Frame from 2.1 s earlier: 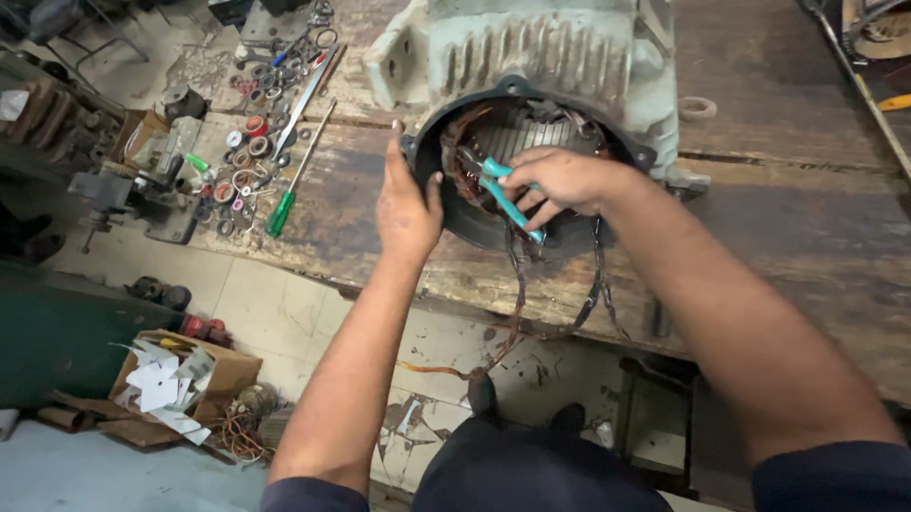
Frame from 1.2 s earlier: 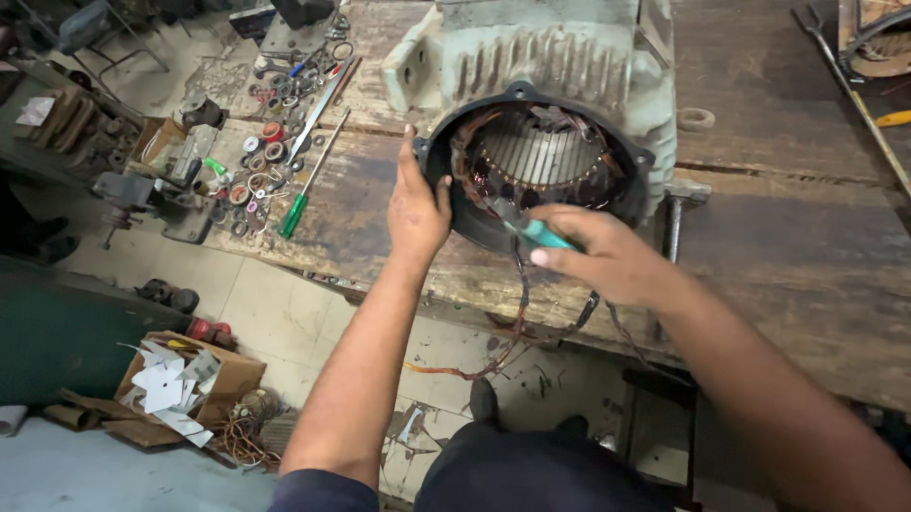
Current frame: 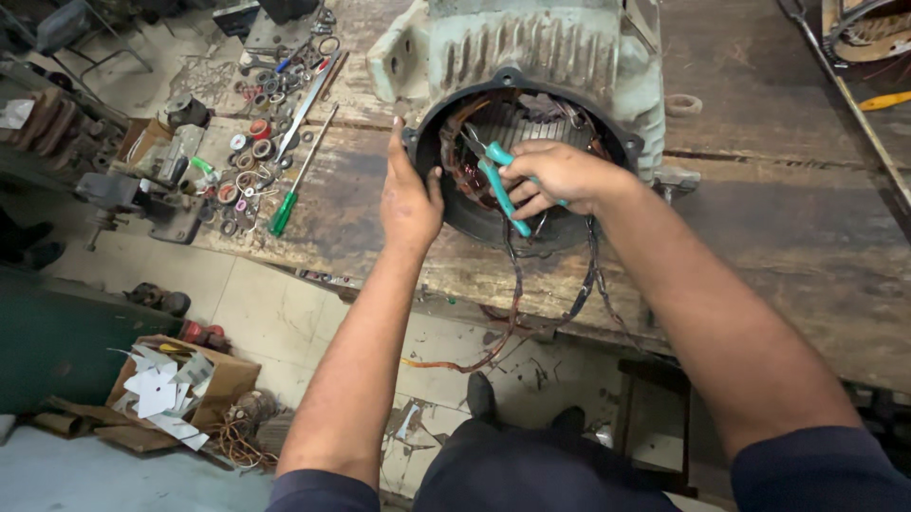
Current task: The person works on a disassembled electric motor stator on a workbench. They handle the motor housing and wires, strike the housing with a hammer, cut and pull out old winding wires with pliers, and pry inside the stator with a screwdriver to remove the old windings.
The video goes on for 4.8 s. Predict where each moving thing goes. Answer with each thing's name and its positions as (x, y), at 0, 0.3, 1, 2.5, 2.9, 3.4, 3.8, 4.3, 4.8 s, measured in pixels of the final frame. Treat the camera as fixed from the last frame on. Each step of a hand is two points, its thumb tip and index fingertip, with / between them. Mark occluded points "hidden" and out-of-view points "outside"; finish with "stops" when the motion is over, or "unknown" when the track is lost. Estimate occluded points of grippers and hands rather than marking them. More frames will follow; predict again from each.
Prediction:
teal-handled cutting pliers: (495, 164) (495, 160) (499, 162) (522, 281) (527, 214) (513, 167) (507, 160) (496, 152) (504, 150)
left hand: (435, 171)/(390, 118) (435, 172)/(391, 120) (437, 172)/(395, 122) (420, 193)/(382, 168) (432, 177)/(406, 145) (451, 133)/(436, 95) (442, 126)/(424, 91) (435, 111)/(418, 84) (443, 106)/(421, 79)
right hand: (508, 171)/(500, 173) (508, 168)/(500, 172) (514, 169)/(507, 178) (528, 311)/(539, 303) (540, 234)/(526, 222) (541, 190)/(511, 170) (536, 182)/(506, 167) (518, 163)/(492, 163) (506, 154)/(505, 169)

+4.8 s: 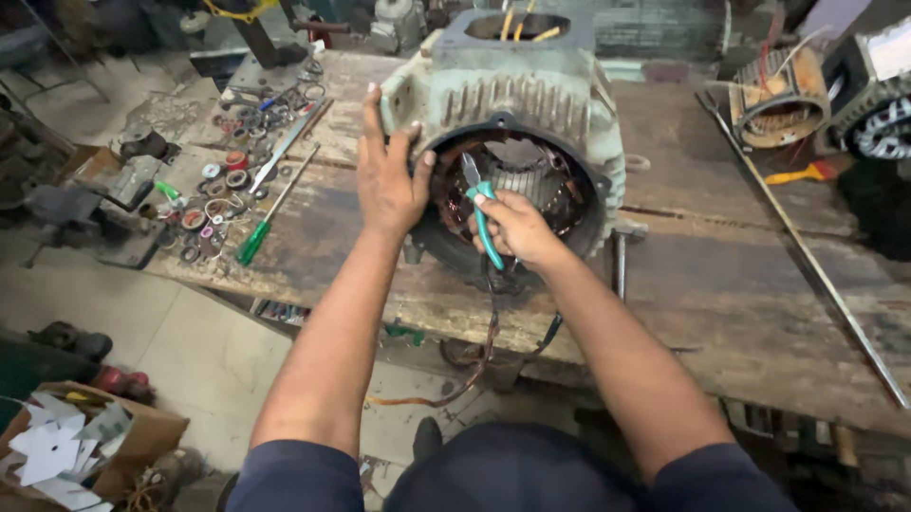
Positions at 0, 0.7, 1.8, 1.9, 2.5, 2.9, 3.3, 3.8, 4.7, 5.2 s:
teal-handled cutting pliers: (480, 195) (488, 190) (487, 222) (489, 215) (501, 195) (511, 193) (520, 196) (513, 200) (516, 199) (507, 199)
left hand: (432, 149)/(414, 125) (439, 150)/(420, 122) (433, 150)/(413, 124) (433, 149)/(413, 125) (444, 157)/(423, 130) (446, 161)/(425, 133) (448, 162)/(426, 134) (448, 160)/(425, 134) (445, 164)/(424, 135) (443, 156)/(422, 130)
right hand: (482, 198)/(480, 212) (502, 199)/(479, 194) (493, 241)/(484, 237) (492, 238)/(483, 225) (521, 217)/(493, 202) (534, 214)/(506, 195) (531, 209)/(513, 199) (517, 208)/(501, 203) (510, 202)/(506, 220) (512, 213)/(500, 206)

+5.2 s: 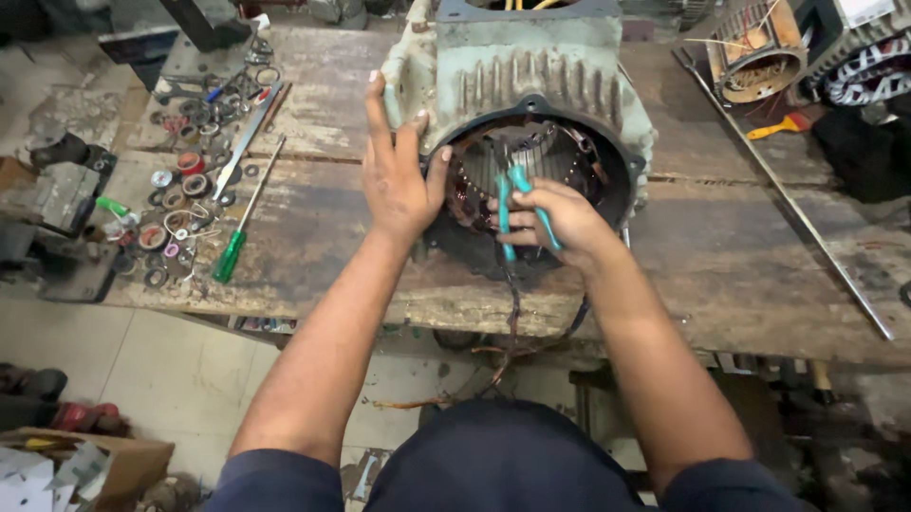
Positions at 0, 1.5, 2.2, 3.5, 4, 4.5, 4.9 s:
teal-handled cutting pliers: (511, 181) (524, 177) (555, 181) (551, 179) (538, 201) (537, 276) (537, 259)
left hand: (448, 142)/(421, 115) (455, 148)/(425, 112) (465, 179)/(443, 123) (468, 182)/(461, 133) (470, 178)/(463, 128) (516, 270)/(518, 280) (524, 245)/(530, 258)
right hand: (519, 195)/(504, 189) (522, 185)/(517, 196) (538, 214)/(564, 202) (536, 214)/(551, 209) (528, 220)/(548, 220) (534, 310)/(559, 307) (529, 308)/(515, 283)

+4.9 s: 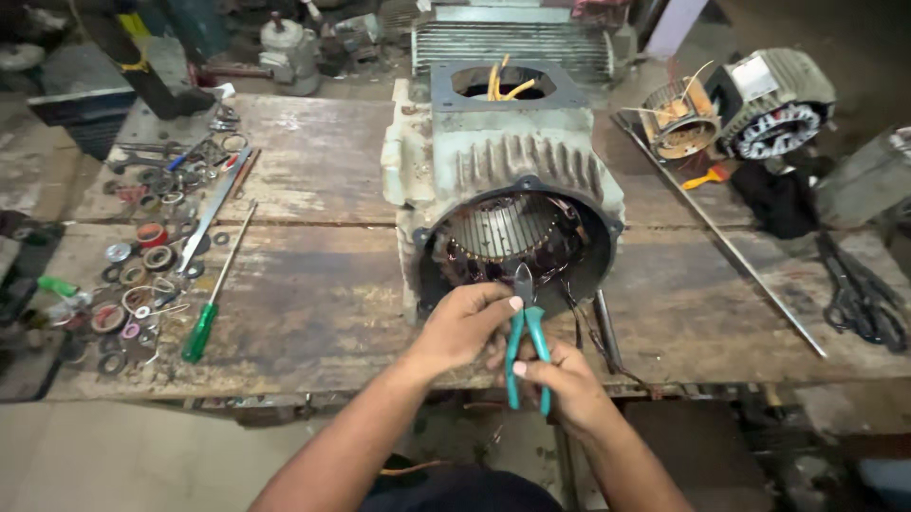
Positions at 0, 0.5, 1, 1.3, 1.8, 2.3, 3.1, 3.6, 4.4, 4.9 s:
teal-handled cutting pliers: (527, 317) (498, 259) (505, 254) (506, 261) (521, 275) (516, 240) (527, 238) (521, 243) (540, 228) (551, 234)
left hand: (515, 305)/(521, 316) (456, 212)/(446, 173) (453, 226)/(444, 191) (452, 225)/(445, 193) (441, 216)/(440, 185) (451, 216)/(440, 182) (453, 216)/(442, 184) (455, 215)/(441, 183) (456, 214)/(444, 183) (470, 221)/(457, 184)
right hand: (524, 365)/(506, 341) (526, 290)/(485, 264) (537, 274)/(489, 262) (520, 265)/(494, 276) (528, 300)/(514, 290) (521, 265)/(535, 268) (529, 260)/(547, 252) (521, 261)/(541, 264) (544, 251)/(562, 245) (545, 247)/(572, 250)

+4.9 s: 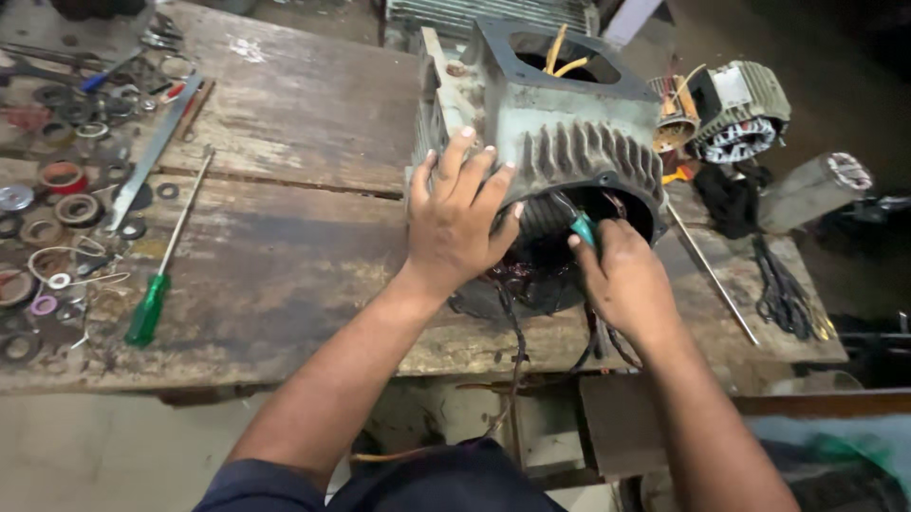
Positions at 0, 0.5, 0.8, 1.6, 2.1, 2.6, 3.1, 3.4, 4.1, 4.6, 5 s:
teal-handled cutting pliers: (582, 226) (575, 233) (565, 235) (574, 235) (575, 238) (581, 238) (568, 238) (543, 280) (525, 240) (519, 241) (528, 242)
left hand: (516, 209)/(508, 166) (519, 208)/(512, 167) (516, 207)/(508, 167) (511, 211)/(505, 171) (516, 214)/(508, 173) (527, 214)/(517, 175) (514, 217)/(522, 182) (504, 215)/(517, 179) (484, 209)/(490, 168) (473, 213)/(481, 169) (473, 215)/(481, 172)
right hand: (577, 240)/(601, 245) (569, 240)/(586, 241) (557, 240)/(554, 254) (563, 256)/(585, 239) (555, 263)/(583, 254) (555, 262)/(587, 258) (569, 261)/(575, 258) (536, 297)/(550, 298) (550, 248)/(506, 237) (543, 243)/(501, 246) (536, 242)/(510, 263)

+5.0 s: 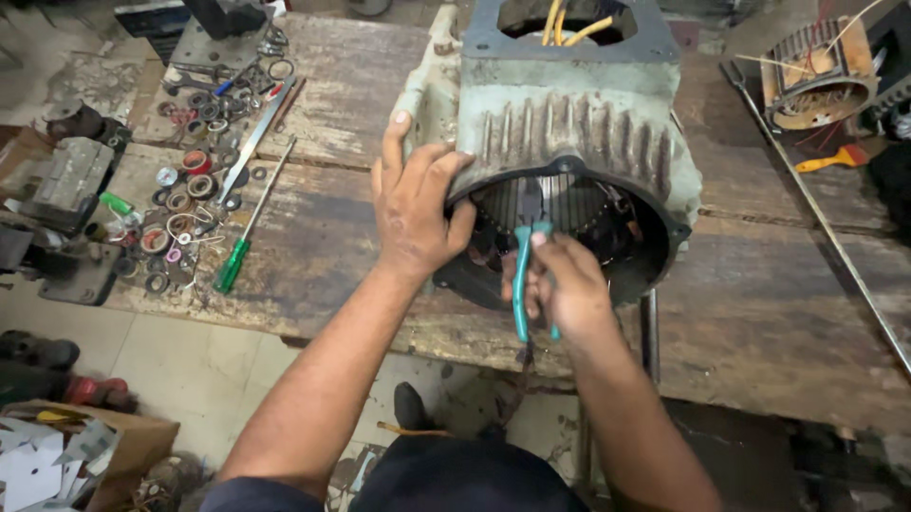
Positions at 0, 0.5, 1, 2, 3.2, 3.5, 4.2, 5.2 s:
teal-handled cutting pliers: (532, 235) (561, 289) (561, 327) (553, 313) (653, 352) (631, 335) hidden outside
sleeved lead wire with orange end: (525, 370) (525, 370) (525, 370) (525, 370) (525, 388) (510, 394) (512, 396) (494, 397)
left hand: (466, 202)/(465, 157) (502, 219)/(500, 209) (531, 180)/(520, 170) (527, 178)/(522, 170) (574, 362)/(582, 301) (546, 388)/(552, 324) (545, 384)/(559, 338) (537, 393)/(560, 327)
right hand: (539, 235)/(512, 257) (562, 306)/(550, 292) (562, 343)/(549, 330) (552, 332)/(540, 323) (638, 389)/(644, 386) (620, 359)/(648, 356) (647, 336)/(683, 332) outside

